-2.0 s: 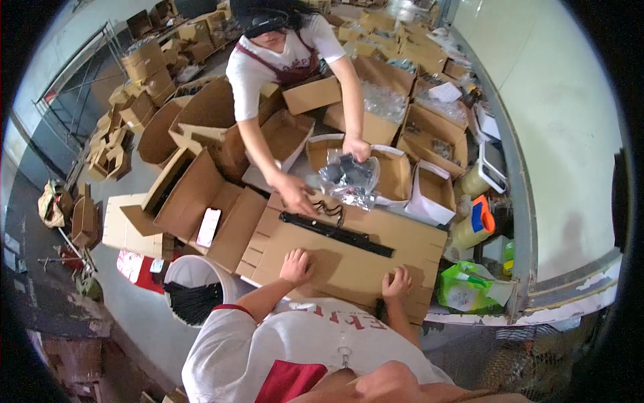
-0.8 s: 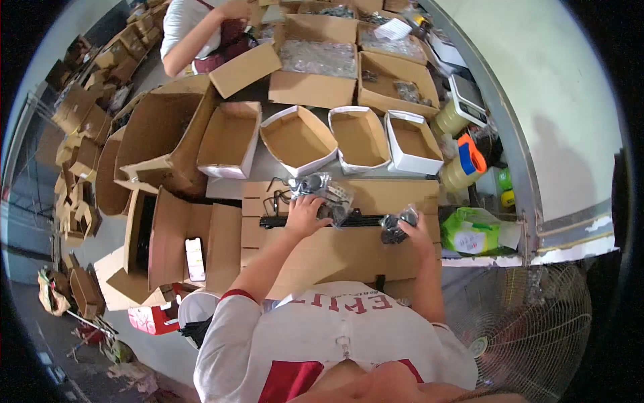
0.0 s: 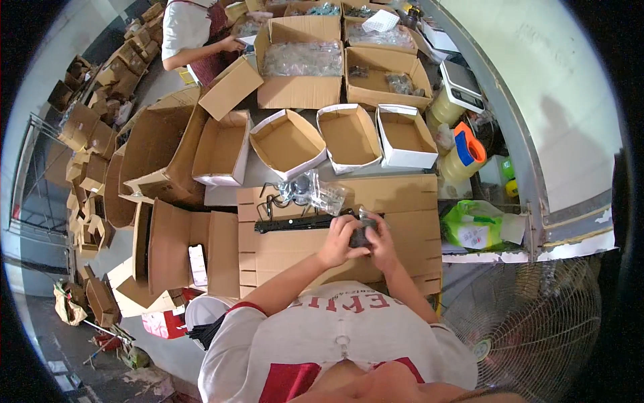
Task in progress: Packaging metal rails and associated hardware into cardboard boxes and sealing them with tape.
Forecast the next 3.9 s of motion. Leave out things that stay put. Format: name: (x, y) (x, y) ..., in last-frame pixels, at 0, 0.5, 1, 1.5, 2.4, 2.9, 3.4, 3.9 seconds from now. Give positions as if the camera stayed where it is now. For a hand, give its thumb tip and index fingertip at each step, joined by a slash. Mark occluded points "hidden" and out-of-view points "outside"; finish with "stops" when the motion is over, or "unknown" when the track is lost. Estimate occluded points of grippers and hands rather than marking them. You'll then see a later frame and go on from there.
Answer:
bunch of black wire hooks: (270, 201) (270, 201) (270, 201) (270, 201) (279, 192) (322, 255) (341, 248) (341, 267)
bag of black plastic parts: (358, 232) (388, 231) (391, 231) stops
bag of black plastic parts: (296, 189) (304, 186) (377, 233) (423, 237) (409, 222) (415, 225) stops
left hand: (361, 243)/(353, 218) (299, 200)/(297, 177) (381, 259)/(372, 234) (345, 236)/(342, 214) (270, 198)/(270, 195) (323, 254)/(322, 247) (340, 267)/(332, 257) (334, 259)/(335, 255)
right hand: (374, 225)/(372, 214) (391, 220)/(399, 211) (400, 223)/(402, 211) (422, 219)/(424, 211) (400, 227)/(409, 218) (325, 237)/(316, 236) (333, 252)/(326, 258) (336, 269)/(331, 264)

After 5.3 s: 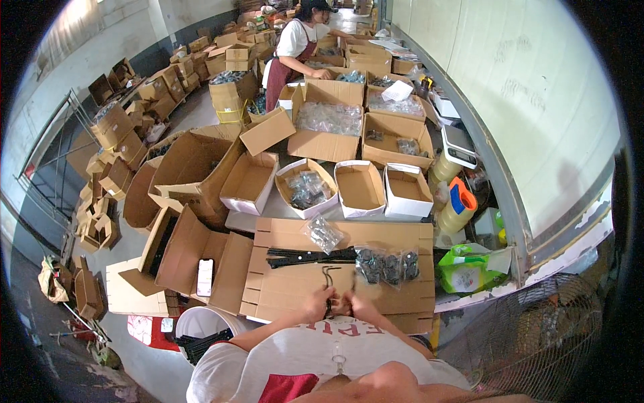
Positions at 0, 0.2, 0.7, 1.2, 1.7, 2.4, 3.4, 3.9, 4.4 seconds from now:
long folding cardboard box: (340, 272) (340, 272) (340, 272) (340, 272) (340, 272) (337, 269) (318, 256) (327, 270) (326, 267)
white cardboard tray: (306, 187) (306, 187) (306, 187) (306, 187) (306, 187) (306, 187) (311, 185) (318, 243) (344, 207)
bunch of black wire hooks: (330, 290) (339, 286) (335, 285) (341, 290) (350, 278) hidden hidden hidden hidden
left hand: (329, 284)/(332, 288) (334, 286)/(341, 288) (329, 282)/(336, 283) (328, 278)/(337, 280) (339, 287)/(334, 279) (302, 304)/(316, 286) (303, 288)/(308, 255) (307, 293)/(311, 263) (308, 298)/(303, 268)
right hand: (351, 287)/(345, 291) (336, 291)/(332, 291) (339, 285)/(337, 290) (352, 278)/(347, 290) (349, 284)/(345, 291) (390, 272)/(386, 254) (348, 212)/(346, 215) (358, 262)/(365, 241) (380, 235)/(384, 227)

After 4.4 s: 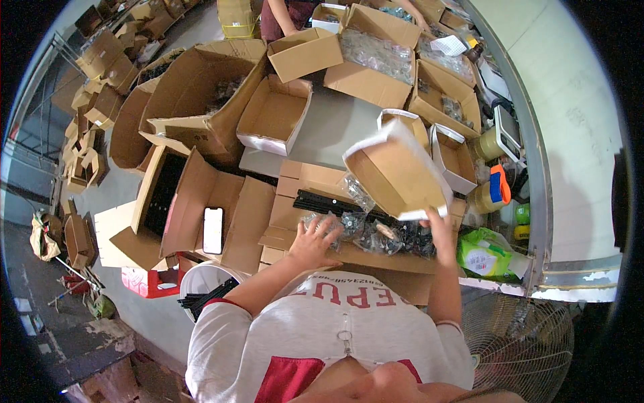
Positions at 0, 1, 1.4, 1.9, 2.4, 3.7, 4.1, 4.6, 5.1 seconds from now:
long folding cardboard box: (360, 230) (363, 234) (362, 233) (369, 226) (371, 222) (375, 225) (378, 233) stops
white cardboard tray: (399, 171) (346, 134) stops
clear bag of silver hardware: (356, 191) (364, 222) (366, 230) hidden hidden hidden hidden hidden hidden
left hand: (338, 263)/(334, 228) (337, 260)/(331, 246) (336, 263)/(331, 242) (335, 254)/(348, 225) (344, 225)/(342, 200) (339, 242)/(359, 212) (347, 251)/(364, 222) (373, 252)/(391, 224) (374, 251)/(387, 225)
right hand: (424, 207)/(428, 198) (377, 216)/(376, 214) (378, 210)/(379, 203) (392, 203)/(401, 190) (385, 239)/(394, 217) (386, 250)/(390, 221) (384, 255)/(392, 225) (413, 258)/(422, 220) (405, 264)/(420, 227)

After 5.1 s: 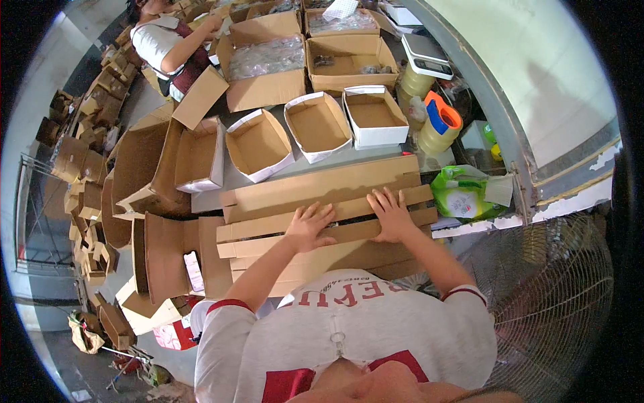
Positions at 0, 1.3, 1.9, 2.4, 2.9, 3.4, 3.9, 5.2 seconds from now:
orange and blue tape dispenser: (442, 115) (442, 115) (442, 115) (442, 113) (402, 192) (385, 194) (384, 285) (385, 219)
left hand: (329, 240)/(331, 210) (329, 244)/(330, 210) (340, 246)/(351, 223) (346, 245)/(356, 219) (350, 244)/(358, 219) (349, 241)/(359, 218) (347, 239)/(358, 214) (367, 236)/(376, 194)
right hand: (372, 240)/(370, 198) (369, 237)/(362, 196) (372, 240)/(358, 197) (435, 131)/(433, 118) (396, 180)/(394, 177) (376, 182)/(384, 183) (390, 278)/(386, 266) (385, 221)/(391, 206)

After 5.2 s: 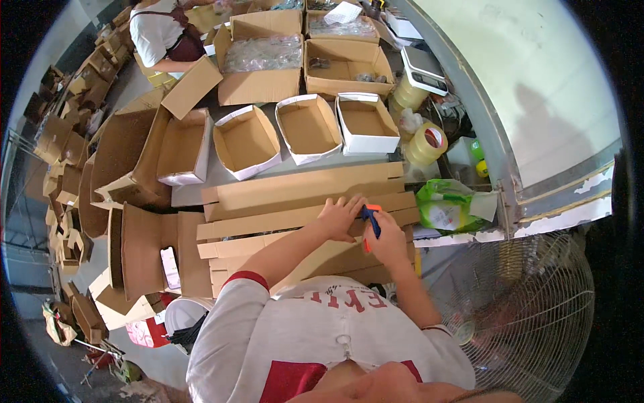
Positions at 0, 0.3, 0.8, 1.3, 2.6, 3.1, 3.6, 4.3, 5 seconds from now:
long folding cardboard box: (314, 227) (316, 226) (314, 226) (316, 225) (295, 225) (287, 226) (293, 229) (289, 227) (276, 232)
orange and blue tape dispenser: (371, 226) (374, 223) (378, 233) (384, 264) (271, 219) (270, 219) (273, 276) (296, 233) (296, 233)
left hand: (351, 242)/(363, 200) (355, 241)/(363, 194) (355, 236)/(359, 198) (356, 236)/(361, 200) (259, 251)/(265, 229) (260, 253)/(266, 230) (265, 254)/(269, 229) (280, 247)/(269, 221) (230, 234)/(227, 243)
right hand: (371, 228)/(378, 213) (373, 233)/(379, 218) (378, 245)/(382, 227) (381, 278)/(386, 259) (276, 210)/(278, 199) (265, 208)/(272, 207) (281, 269)/(285, 257) (279, 225)/(277, 208) (223, 224)/(230, 218)

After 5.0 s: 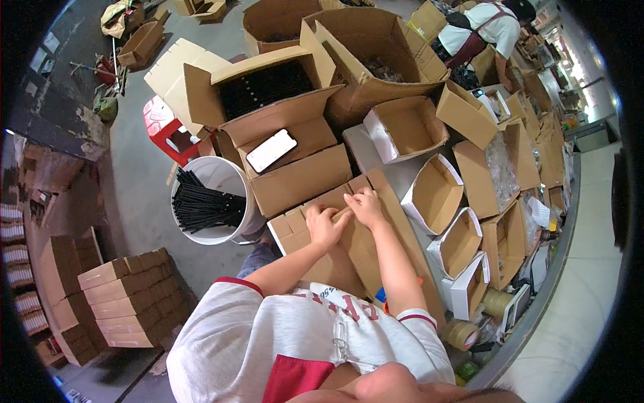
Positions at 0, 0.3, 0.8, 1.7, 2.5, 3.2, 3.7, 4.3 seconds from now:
long folding cardboard box: (364, 257) (366, 254) (372, 258) (372, 257) (376, 276) (376, 285) (366, 301) (359, 296)
orange and blue tape dispenser: (386, 296) (386, 296) (386, 296) (358, 220) (368, 246) (344, 289) stops
left hand: (346, 212)/(332, 210) (350, 211)/(342, 212) (349, 211)/(344, 204) (348, 194)/(346, 201) (352, 219)/(344, 207) (358, 286)/(391, 274) (370, 295)/(389, 290) (372, 316)/(381, 309)
right hand: (348, 196)/(352, 197) (348, 196)/(350, 194) (381, 227)/(393, 214) (361, 242)/(369, 217) (374, 266)/(375, 244) (416, 330)/(435, 324) (368, 320)/(376, 336) (369, 321)/(363, 324)

